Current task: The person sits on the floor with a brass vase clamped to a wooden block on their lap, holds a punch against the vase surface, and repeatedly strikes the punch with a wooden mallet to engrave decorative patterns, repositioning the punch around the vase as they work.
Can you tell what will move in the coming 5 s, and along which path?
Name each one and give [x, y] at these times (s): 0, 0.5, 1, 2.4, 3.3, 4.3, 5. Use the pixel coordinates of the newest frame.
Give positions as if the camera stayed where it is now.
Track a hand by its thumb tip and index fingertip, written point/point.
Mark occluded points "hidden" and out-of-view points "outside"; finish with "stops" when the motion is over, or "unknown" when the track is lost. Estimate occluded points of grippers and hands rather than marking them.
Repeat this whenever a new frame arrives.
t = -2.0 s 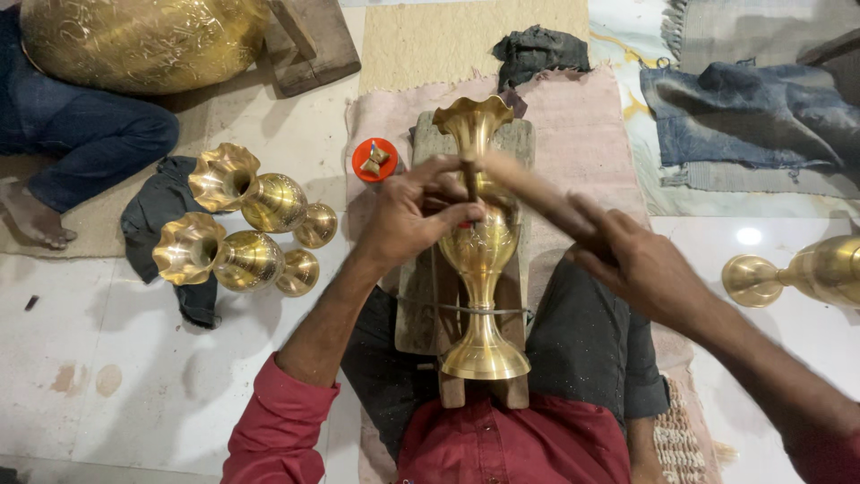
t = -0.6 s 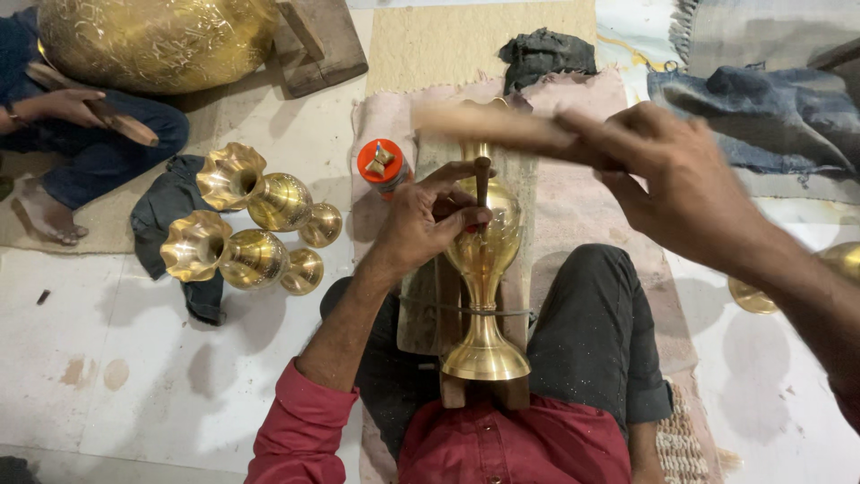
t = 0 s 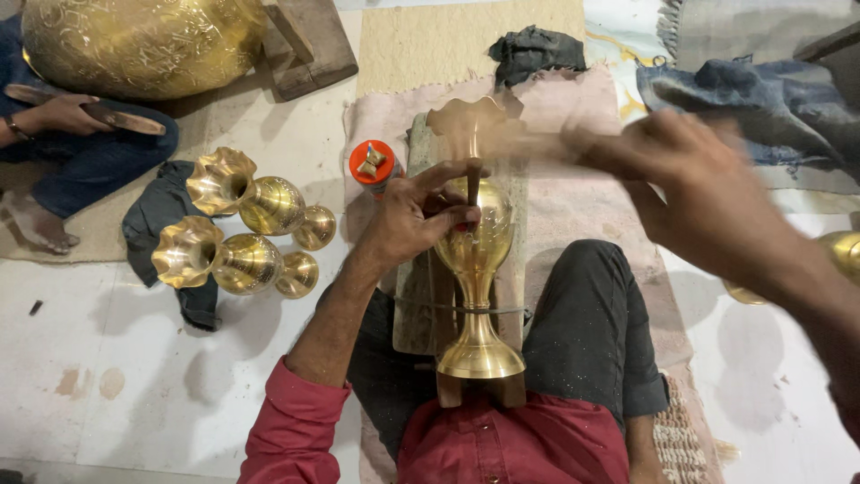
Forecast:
wooden mallet stick: [551, 145] [569, 178] [567, 243] [431, 73] [440, 54] [495, 106] [512, 98]
metal engraving punch: [473, 191] [404, 151] [470, 144] [444, 185] [449, 180] [453, 177] [455, 172]
left hand: [472, 213]/[480, 166] [421, 167]/[407, 123] [478, 174]/[483, 123] [463, 195]/[428, 162] [465, 191]/[433, 156] [471, 190]/[449, 157] [473, 188]/[455, 152]
right hand: [611, 180]/[593, 146] [610, 241]/[608, 178] [595, 294]/[601, 239] [528, 84]/[509, 61] [551, 78]/[523, 61] [586, 79]/[562, 71] [610, 85]/[587, 71]

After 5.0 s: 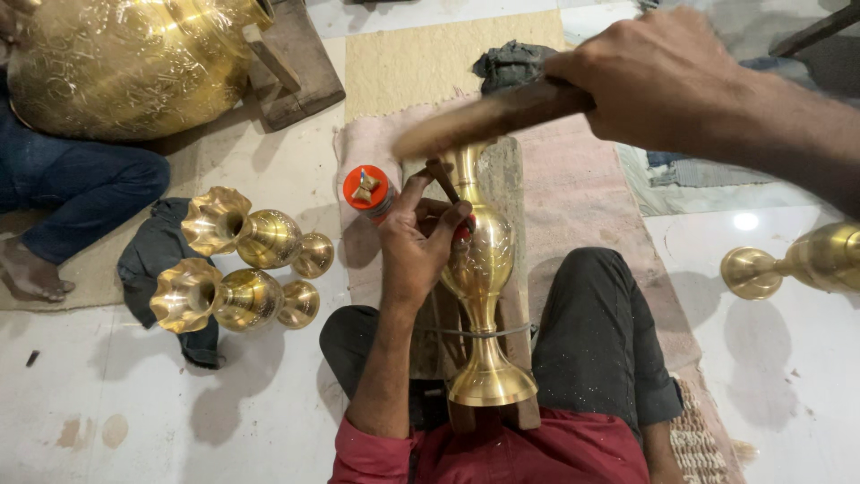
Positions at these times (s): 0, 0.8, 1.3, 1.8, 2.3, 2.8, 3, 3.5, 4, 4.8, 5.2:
wooden mallet stick: [500, 114] [539, 68] [552, 217] [562, 226] [579, 158] [571, 158] [578, 158] [573, 157] [607, 140] [580, 161] [578, 165]
metal engraving punch: [449, 191] [454, 190] [466, 169] [484, 177] [483, 178] [489, 179] [490, 179] [493, 179] stops
left hand: [468, 205]/[447, 171] [466, 209]/[453, 159] [470, 190]/[472, 143] [486, 205]/[483, 144] [485, 202]/[478, 148] [488, 206]/[487, 152] [488, 207]/[490, 155] [490, 206]/[494, 156] [491, 206]/[496, 151] [495, 210]/[513, 166] [495, 213]/[514, 167]
right hand: [595, 95]/[571, 84] [580, 119]/[578, 96] [577, 271]/[571, 227] [589, 267]/[581, 214] [600, 216]/[593, 170] [603, 195]/[595, 164] [607, 191]/[603, 140] [605, 197]/[597, 149] [607, 196]/[606, 147] [611, 200]/[605, 152] [611, 206]/[610, 166]

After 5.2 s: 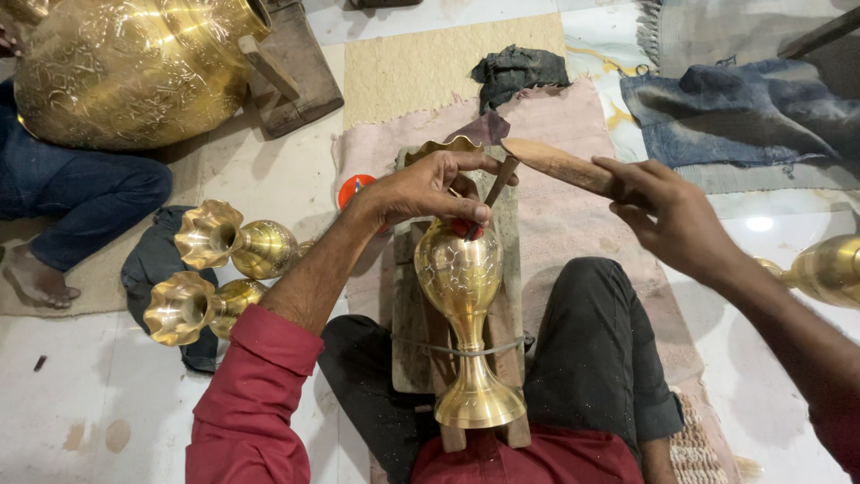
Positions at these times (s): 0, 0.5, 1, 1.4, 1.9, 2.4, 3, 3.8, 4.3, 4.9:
wooden mallet stick: [578, 172] [600, 160] [554, 217] [567, 215] [567, 110] [570, 115] [560, 131] [575, 135] [555, 150] [582, 140]
metal engraving punch: [494, 191] [493, 192] [482, 173] [471, 187] [472, 187] [476, 187] [478, 185] [481, 185] stops
left hand: [491, 223]/[511, 175] [485, 222]/[510, 178] [482, 199]/[489, 153] [474, 206]/[462, 156] [479, 207]/[460, 152] [482, 204]/[465, 151] [481, 207]/[467, 150] [484, 210]/[476, 153] [485, 210]/[480, 152] [482, 210]/[484, 156]
right hand: [612, 213]/[611, 173] [614, 207]/[610, 155] [598, 258]/[576, 210] [597, 233]/[566, 194] [593, 158]/[580, 105] [579, 158]/[568, 100] [581, 173]/[562, 121] [579, 176]/[571, 133] [586, 182]/[570, 136] [588, 181]/[582, 134]

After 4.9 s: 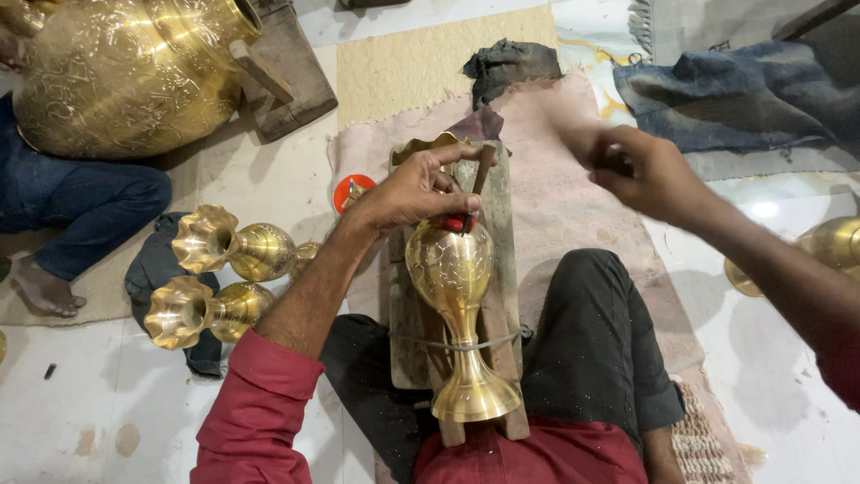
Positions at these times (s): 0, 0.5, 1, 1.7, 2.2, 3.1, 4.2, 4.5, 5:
wooden mallet stick: [575, 132] [561, 191] [547, 253] [556, 265] [634, 246] [623, 254] [506, 225] [504, 224] [611, 220]
metal engraving punch: [480, 183] [452, 169] [448, 222] [496, 250] [502, 248] [504, 247] [397, 177] [394, 186] [480, 253]
left hand: [477, 205]/[478, 152] [459, 185]/[456, 134] [459, 244]/[449, 194] [494, 265]/[512, 227] [494, 270]/[516, 223] [497, 269]/[523, 224] [412, 174]/[386, 150] [409, 176]/[385, 150] [484, 268]/[495, 232]
right hand: [583, 173]/[575, 125] [589, 238]/[577, 188] [573, 300]/[570, 246] [578, 313]/[571, 260] [619, 295]/[638, 234] [613, 293]/[627, 244] [466, 257]/[468, 220] [465, 262]/[481, 210] [589, 275]/[599, 247]

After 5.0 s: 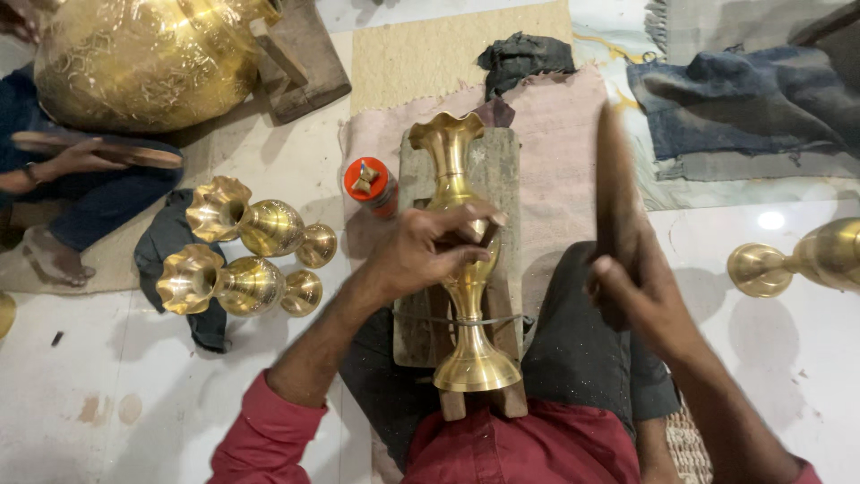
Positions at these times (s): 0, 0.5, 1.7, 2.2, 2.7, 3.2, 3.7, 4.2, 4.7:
wooden mallet stick: [617, 215] [583, 238] [588, 248] [589, 251] [544, 242] [541, 194] [549, 151] [590, 126] [553, 172]
metal engraving punch: [486, 239] [502, 239] [507, 241] [504, 241] [468, 227] [473, 233] stops
left hand: [489, 254]/[502, 219] [484, 251]/[520, 215] [484, 252]/[523, 216] [488, 248]/[532, 213] [477, 244]/[477, 202] [478, 249]/[477, 202] [476, 249]/[474, 208] [475, 248]/[477, 206] [471, 249]/[480, 202]
right hand: [592, 268]/[604, 243] [598, 293]/[604, 225] [614, 292]/[630, 243] [619, 295]/[629, 248] [575, 273]/[588, 258] [577, 207]/[579, 186] [572, 199]/[565, 180] [584, 195]/[587, 181] [592, 204]/[586, 191]

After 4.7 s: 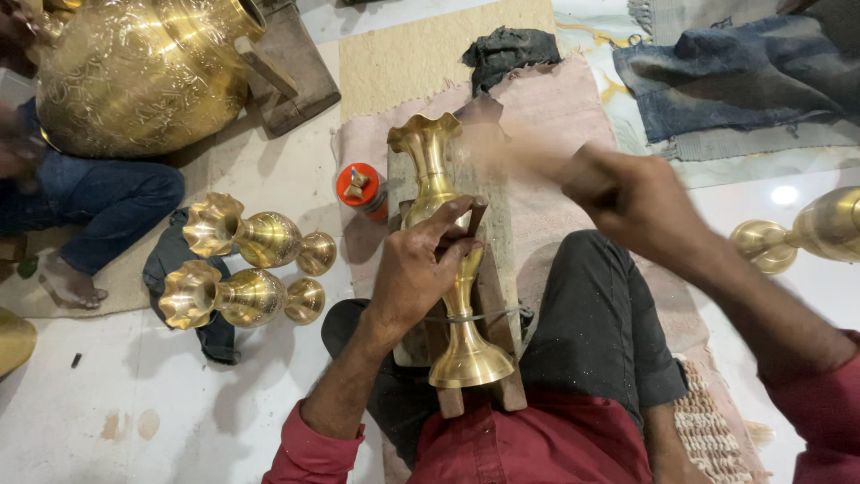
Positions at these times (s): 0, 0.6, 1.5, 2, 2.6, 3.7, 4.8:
wooden mallet stick: [544, 164] [536, 184] [536, 190] [546, 186] [627, 121] [557, 220] [509, 156]
metal engraving punch: [473, 229] [477, 226] [481, 228] [488, 224] [489, 225] [411, 186] [429, 218]
left hand: [467, 246]/[472, 199] [477, 238]/[480, 215] [484, 244]/[484, 208] [480, 246]/[483, 209] [485, 247]/[494, 196] [423, 198]/[409, 157] [446, 222]/[426, 214]
right hand: [586, 193]/[578, 180] [587, 196]/[577, 177] [583, 201]/[581, 184] [590, 205]/[588, 189] [585, 202]/[591, 191] [580, 264]/[596, 245] [568, 132]/[567, 127]

